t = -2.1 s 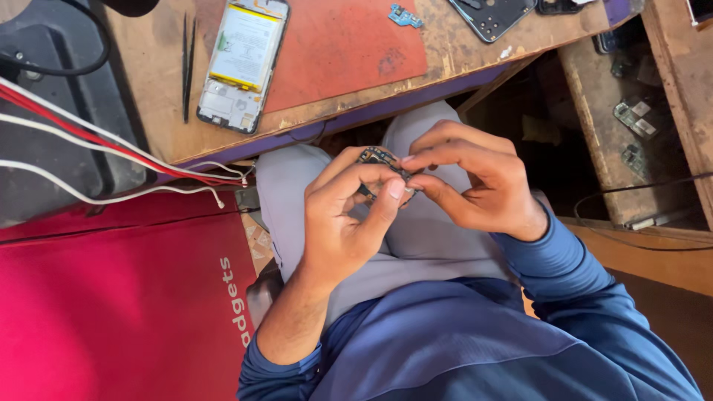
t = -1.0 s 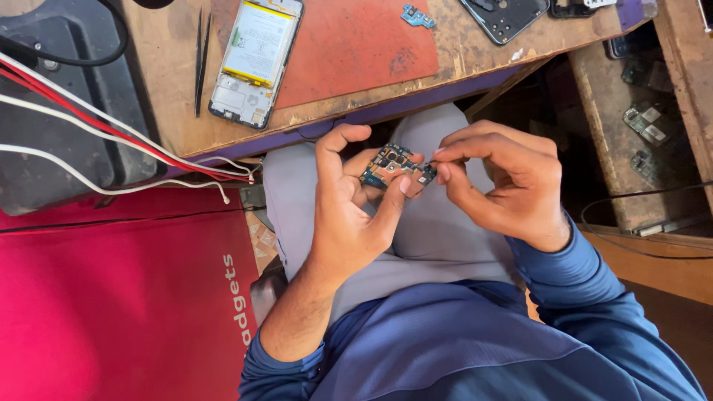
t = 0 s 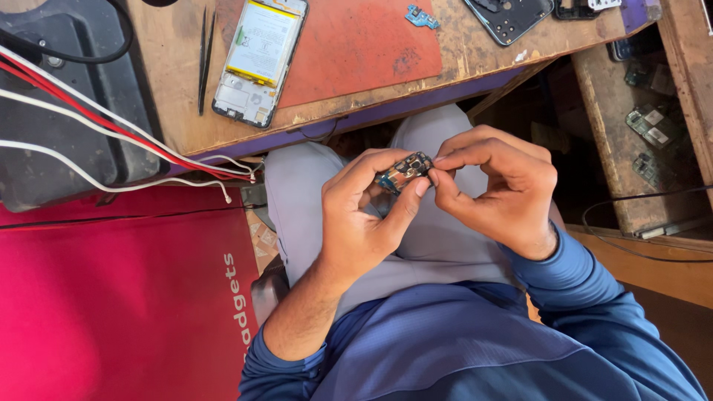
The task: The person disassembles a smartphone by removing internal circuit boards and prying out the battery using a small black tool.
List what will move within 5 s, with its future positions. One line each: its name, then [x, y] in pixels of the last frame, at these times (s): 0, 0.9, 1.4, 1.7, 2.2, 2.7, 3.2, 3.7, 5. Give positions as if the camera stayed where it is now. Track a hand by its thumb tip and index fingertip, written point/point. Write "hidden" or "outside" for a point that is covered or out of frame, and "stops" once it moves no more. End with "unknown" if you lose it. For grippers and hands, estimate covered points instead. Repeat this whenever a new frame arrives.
phone motherboard with copper shield: [403, 174] [398, 182] [400, 183] [401, 183] [400, 184] [395, 179] [391, 158] [481, 67] [441, 64]
opened smartphone with battery: [260, 59] [260, 59] [260, 59] [260, 59] [260, 59] [260, 59] [260, 59] [263, 58] [288, 70]
left hand: [423, 183]/[415, 158] [419, 188]/[410, 168] [420, 189]/[410, 169] [421, 188]/[413, 167] [419, 189]/[410, 171] [413, 179]/[404, 164] [404, 162]/[397, 144] [286, 104]/[206, 75] [300, 116]/[236, 69]
right hand: [433, 172]/[442, 158] [428, 184]/[438, 172] [429, 186]/[441, 172] [431, 182]/[443, 170] [425, 184]/[441, 174] [423, 191]/[435, 164] [419, 173]/[421, 159] [513, 69]/[517, 70] [464, 63]/[474, 41]

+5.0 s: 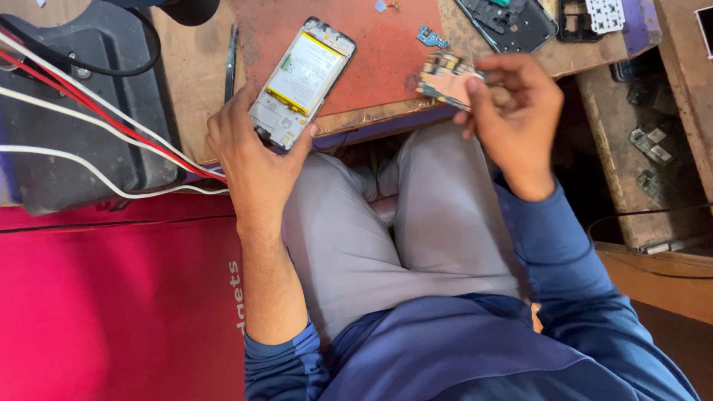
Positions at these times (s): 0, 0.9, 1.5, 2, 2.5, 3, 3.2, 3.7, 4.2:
phone motherboard with copper shield: [450, 81] [394, 58] stops
opened smartphone with battery: [301, 85] [315, 91] [447, 145] [427, 205] [434, 212] [429, 212] [428, 215] [434, 217] [450, 226]
small blue circuit board: [432, 39] [452, 25] [450, 90] [449, 145] [454, 170] [437, 167] [439, 168] [437, 173] [452, 189]
left hand: [310, 129]/[251, 83] [329, 144]/[274, 100] [445, 211]/[408, 151] [409, 186]/[420, 159] [427, 185]/[437, 160] [421, 183]/[432, 158] [423, 184]/[436, 162] [424, 190]/[437, 166] [446, 207]/[454, 185]
right hand: [471, 81]/[480, 61] [458, 38]/[471, 24] [493, 116]/[492, 111] [452, 175]/[448, 155] [462, 175]/[477, 164] [439, 179]/[455, 160] [434, 178]/[458, 160] [440, 180]/[458, 164] [454, 195]/[463, 187]

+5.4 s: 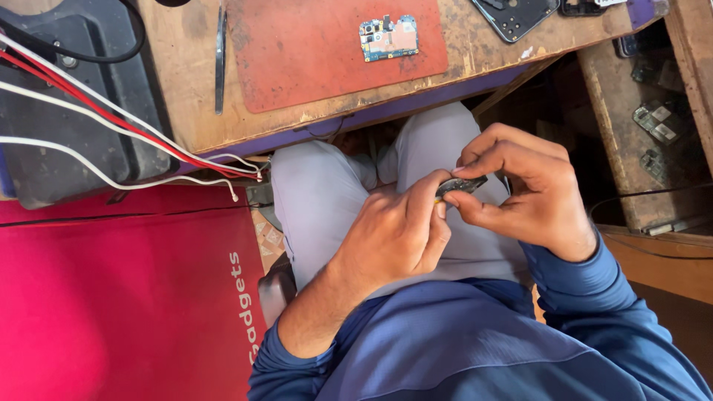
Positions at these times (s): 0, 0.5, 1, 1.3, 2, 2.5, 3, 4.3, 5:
opened smartphone with battery: [451, 194] [438, 212] [438, 215] [435, 213] [414, 179] [389, 96] [336, 118] [370, 139] [400, 155]
small blue circuit board: [457, 185] [440, 178] [440, 177] [438, 175] [438, 128] [463, 101] [396, 159] [398, 198] [414, 223]
left hand: [441, 206]/[443, 173] [424, 194]/[436, 168] [426, 186]/[434, 177] [423, 184]/[434, 173] [403, 163]/[412, 151] [369, 155]/[354, 91] [338, 130]/[309, 86] [367, 133]/[322, 85] [383, 160]/[417, 155]
right hand: [449, 198]/[463, 172] [457, 183]/[456, 161] [457, 181]/[458, 168] [456, 179]/[455, 165] [453, 135]/[448, 122] [458, 116]/[470, 82] [518, 5]/outside [641, 2]/outside [472, 142]/[476, 136]

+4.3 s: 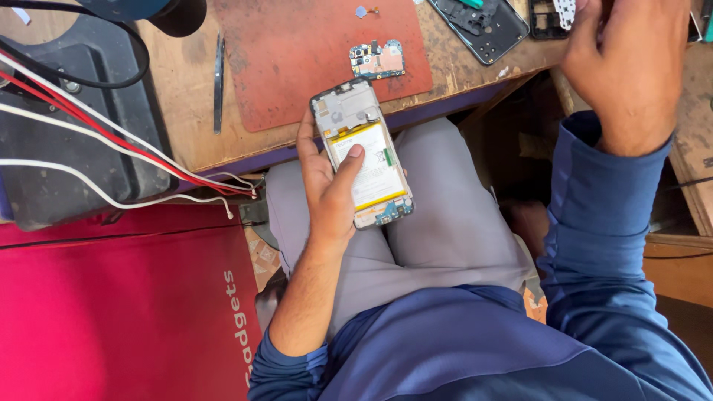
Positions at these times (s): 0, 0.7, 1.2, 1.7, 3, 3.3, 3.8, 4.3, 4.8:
opened smartphone with battery: [362, 155] [392, 169] [383, 164] [398, 171] [407, 178] [402, 179] [368, 168] [354, 140] [375, 136]
small blue circuit board: [391, 211] [407, 233] [411, 227] [417, 232] [420, 241] [419, 244] [404, 232] [413, 187] [449, 142]
thin black antenna cable: hidden [431, 167] [417, 166] [440, 149] [416, 168] [421, 169] [427, 211] [445, 137] hidden
left hand: [359, 148]/[315, 104] [376, 174]/[408, 169] [391, 162]/[396, 170] [409, 173]/[414, 177] [407, 173]/[421, 174] [399, 171]/[413, 179] [358, 181]/[364, 156] [375, 168]/[271, 129] [342, 189]/[312, 124]
right hand: [603, 26]/[605, 22] [458, 155]/[462, 149] [487, 138]/[484, 132] [473, 131]/[477, 131] [413, 186]/[415, 165] [437, 168]/[449, 162] [453, 225]/[470, 219] [444, 157]/[457, 142] [439, 162]/[441, 158]

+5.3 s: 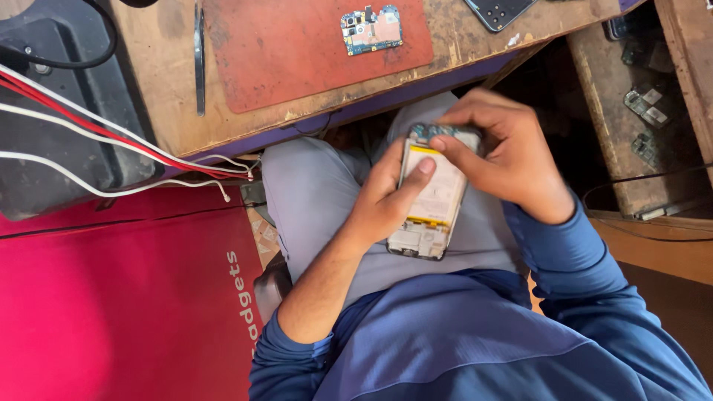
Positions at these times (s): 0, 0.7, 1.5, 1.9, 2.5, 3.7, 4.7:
opened smartphone with battery: [432, 192] [428, 200] [425, 197] [425, 197] [421, 200] [421, 196] [428, 208]
small blue circuit board: [429, 131] [426, 141] [419, 136] [420, 140] [417, 136] [421, 134] [427, 148]
thin black antenna cable: hidden [429, 116] [425, 116] hidden hidden [366, 138] [384, 160]
left hand: [430, 164]/[437, 144] [437, 169]/[436, 148] [430, 163]/[431, 141] [431, 168]/[429, 144] [393, 154]/[425, 125] [397, 146]/[404, 156] [408, 156]/[434, 131]
right hand: [437, 142]/[440, 128] [448, 156]/[446, 145] [442, 150]/[440, 141] [444, 153]/[441, 145] [439, 158]/[428, 143] [475, 180]/[455, 145] [443, 162]/[442, 147]

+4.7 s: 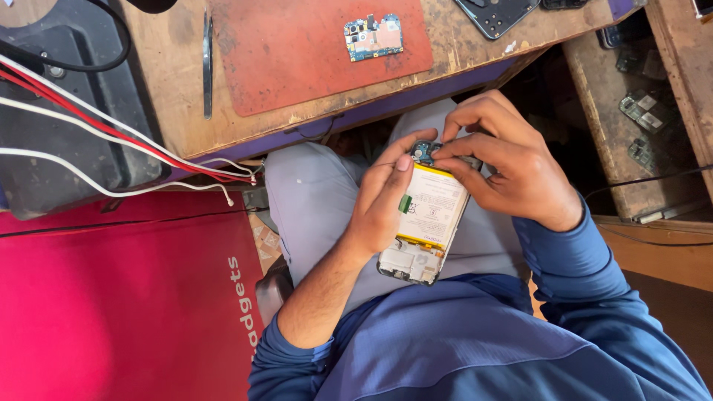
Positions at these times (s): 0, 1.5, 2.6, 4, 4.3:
small blue circuit board: [427, 153] [423, 152] [427, 158] [432, 176] [432, 175]
thin black antenna cable: [384, 164] [380, 169] [386, 161] [380, 218] [381, 231]
left hand: [409, 159]/[434, 136] [396, 167]/[419, 134] [416, 162]/[437, 150] [427, 188]/[427, 160] [428, 186]/[428, 157]
right hand: [443, 165]/[441, 151] [432, 172]/[440, 159] [438, 178]/[443, 165] [446, 181]/[444, 155] [443, 184]/[445, 156]

